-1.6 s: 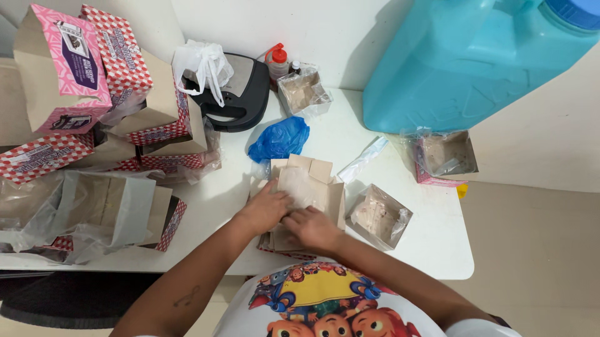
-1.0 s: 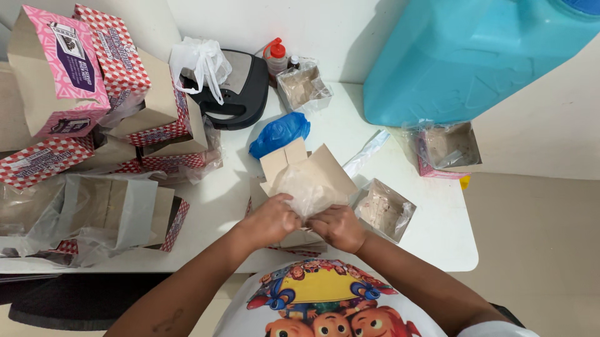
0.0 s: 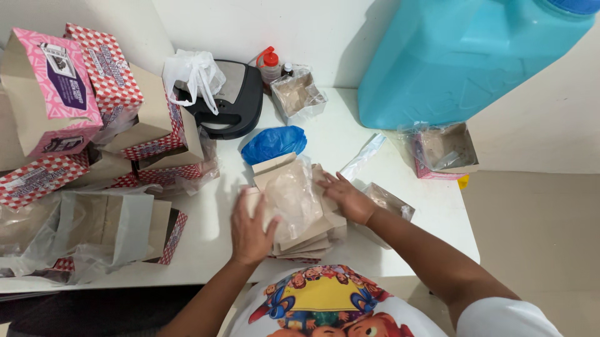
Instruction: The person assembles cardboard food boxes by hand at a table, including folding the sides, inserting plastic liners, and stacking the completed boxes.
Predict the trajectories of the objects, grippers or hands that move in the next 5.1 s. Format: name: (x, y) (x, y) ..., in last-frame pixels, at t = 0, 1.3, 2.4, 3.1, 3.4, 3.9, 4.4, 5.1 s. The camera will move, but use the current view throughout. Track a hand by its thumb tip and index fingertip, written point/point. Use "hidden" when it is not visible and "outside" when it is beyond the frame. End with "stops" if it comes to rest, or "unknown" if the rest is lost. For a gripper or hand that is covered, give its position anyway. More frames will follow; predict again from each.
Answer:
stained plastic-lined cardboard box: (389, 206) (382, 207) (306, 201) (298, 213) (298, 214) (303, 222) (298, 224) (295, 213)
left hand: (278, 218)/(263, 193) (276, 184)/(271, 177) (302, 229)/(304, 230) (291, 248)/(299, 222) (305, 235)/(300, 234) (308, 239)/(294, 234) (264, 232)/(268, 221) (295, 239)/(298, 235)
right hand: (336, 206)/(325, 193) (372, 234)/(375, 231) (323, 226)/(328, 225) (340, 224)/(341, 223) (328, 246)/(321, 232) (336, 236)/(334, 236) (351, 216)/(349, 216) (316, 226)/(314, 221)

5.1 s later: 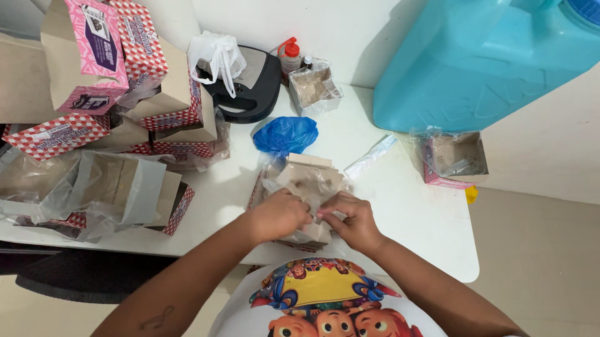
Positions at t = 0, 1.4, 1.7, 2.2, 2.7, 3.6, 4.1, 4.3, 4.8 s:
stained plastic-lined cardboard box: (309, 191) (308, 184) (316, 176) (315, 193) (314, 193) (316, 200) (313, 203) stops
left hand: (301, 229)/(304, 226) (313, 227)/(312, 230) (309, 213)/(314, 209) (269, 217)/(290, 206) (289, 191)/(278, 188) (289, 197)/(289, 183) (298, 190)/(296, 190) (295, 207)/(297, 202) (297, 184)/(294, 199)
right hand: (323, 218)/(321, 212) (337, 232)/(333, 226) (347, 213)/(352, 205) (355, 224)/(350, 218) (339, 193)/(342, 178) (306, 220)/(300, 218) (296, 173)/(297, 172) (297, 183)/(294, 177) (299, 182)/(299, 182)

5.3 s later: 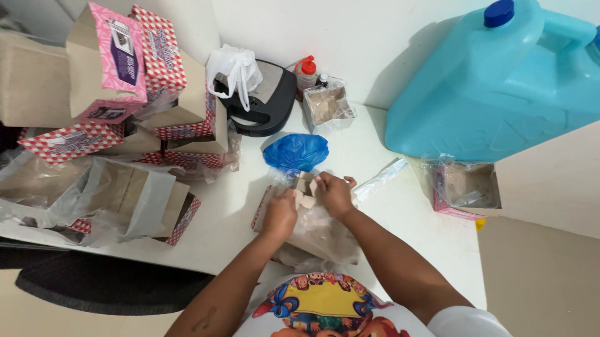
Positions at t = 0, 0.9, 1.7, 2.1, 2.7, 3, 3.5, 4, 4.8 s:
stained plastic-lined cardboard box: (319, 223) (321, 210) (320, 206) (310, 203) (314, 202) (320, 218) (320, 215) (330, 207) hidden
plastic-lined cardboard box: (470, 186) (470, 186) (470, 186) (470, 186) (470, 186) (470, 186) (468, 186) (383, 186) (321, 192)
left hand: (294, 194)/(295, 197) (267, 231)/(286, 228) (290, 227)/(290, 227) (277, 221)/(276, 220) (296, 217)/(309, 193) (311, 236)/(321, 208) (310, 219)/(312, 207) (340, 233)/(349, 203) (314, 229)/(317, 227)
right hand: (318, 179)/(315, 185) (294, 248)/(298, 235) (298, 236)/(310, 237) (310, 231)/(309, 229) (291, 240)/(300, 228) (388, 213)/(394, 208) (478, 215)/(473, 214) (407, 222)/(406, 217) (332, 237)/(340, 234)

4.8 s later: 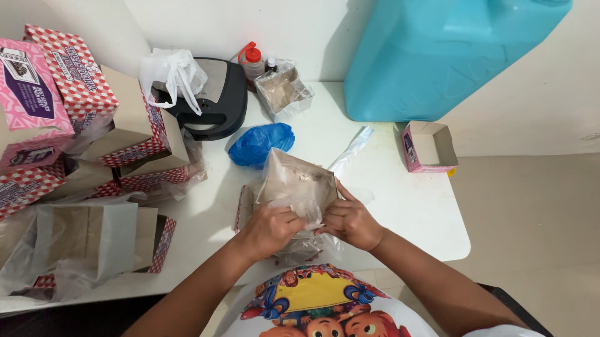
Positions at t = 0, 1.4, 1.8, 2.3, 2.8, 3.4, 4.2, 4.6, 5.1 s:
plastic-lined cardboard box: (298, 187) (299, 202) (304, 191) (315, 185) (310, 195) (310, 198) (310, 191) (305, 187) (303, 197)
left hand: (299, 228)/(302, 225) (276, 228)/(278, 224) (291, 222)/(293, 217) (308, 235)/(301, 229) (294, 232)/(304, 217) (298, 217)/(305, 212) (293, 234)/(295, 232) (288, 216)/(295, 215) (287, 237)/(296, 224)
right hand: (319, 230)/(326, 225) (314, 204)/(310, 203) (314, 228)/(301, 213) (312, 235)/(318, 232) (347, 226)/(338, 225) (318, 246)/(313, 229) (313, 239)/(315, 230) (330, 222)/(327, 217) (324, 239)/(313, 229)

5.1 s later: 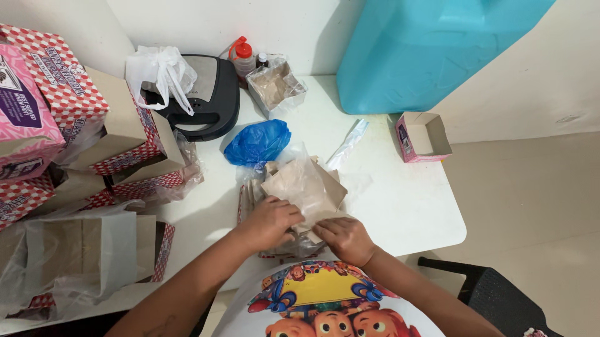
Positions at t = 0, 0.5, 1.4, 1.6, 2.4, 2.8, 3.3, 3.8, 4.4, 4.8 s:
plastic-lined cardboard box: (305, 195) (307, 206) (301, 207) (301, 213) (292, 209) (291, 214) (290, 207) (290, 212) (299, 206) (303, 239)
small pink cardboard box: (423, 137) (423, 137) (423, 137) (423, 137) (423, 137) (423, 137) (423, 137) (423, 137) (429, 143) (364, 156)
left hand: (290, 236)/(299, 223) (268, 225)/(274, 223) (278, 179)/(273, 181) (277, 179)/(273, 180) (252, 182)/(251, 182) (272, 190)/(258, 169) (298, 225)/(278, 184) (293, 225)/(275, 186) (294, 204)/(280, 179) (332, 214)/(324, 175)
right hand: (328, 236)/(316, 227) (302, 260)/(298, 239) (297, 226)/(291, 208) (289, 178)/(288, 174) (285, 158)/(281, 161) (282, 197)/(286, 162) (295, 230)/(286, 188) (293, 235)/(284, 190) (414, 171)/(420, 158) (364, 199)/(364, 198)

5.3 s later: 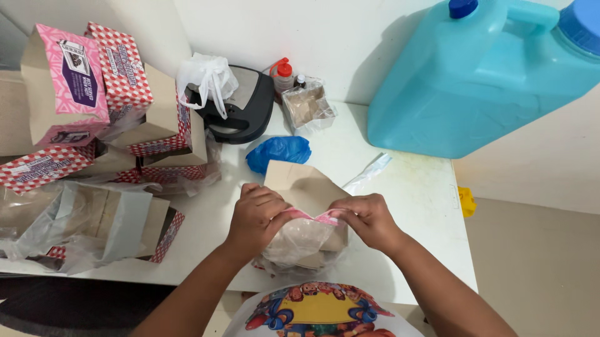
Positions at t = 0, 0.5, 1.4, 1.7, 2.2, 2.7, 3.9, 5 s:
small pink cardboard box: (305, 192) (298, 195) (307, 214) (305, 226) (305, 214) (306, 214) (303, 221) (305, 226)
left hand: (299, 214)/(289, 211) (260, 215)/(261, 208) (285, 194)/(286, 171) (287, 195)/(285, 188) (271, 191)/(272, 195) (259, 191)/(248, 164) (292, 177)/(286, 162) (291, 238)/(283, 203)
right hand: (335, 210)/(330, 208) (345, 219)/(338, 219) (308, 181)/(311, 159) (295, 190)/(301, 185) (316, 152)/(322, 161) (337, 176)/(338, 173) (341, 180)/(336, 186) (295, 222)/(295, 197)

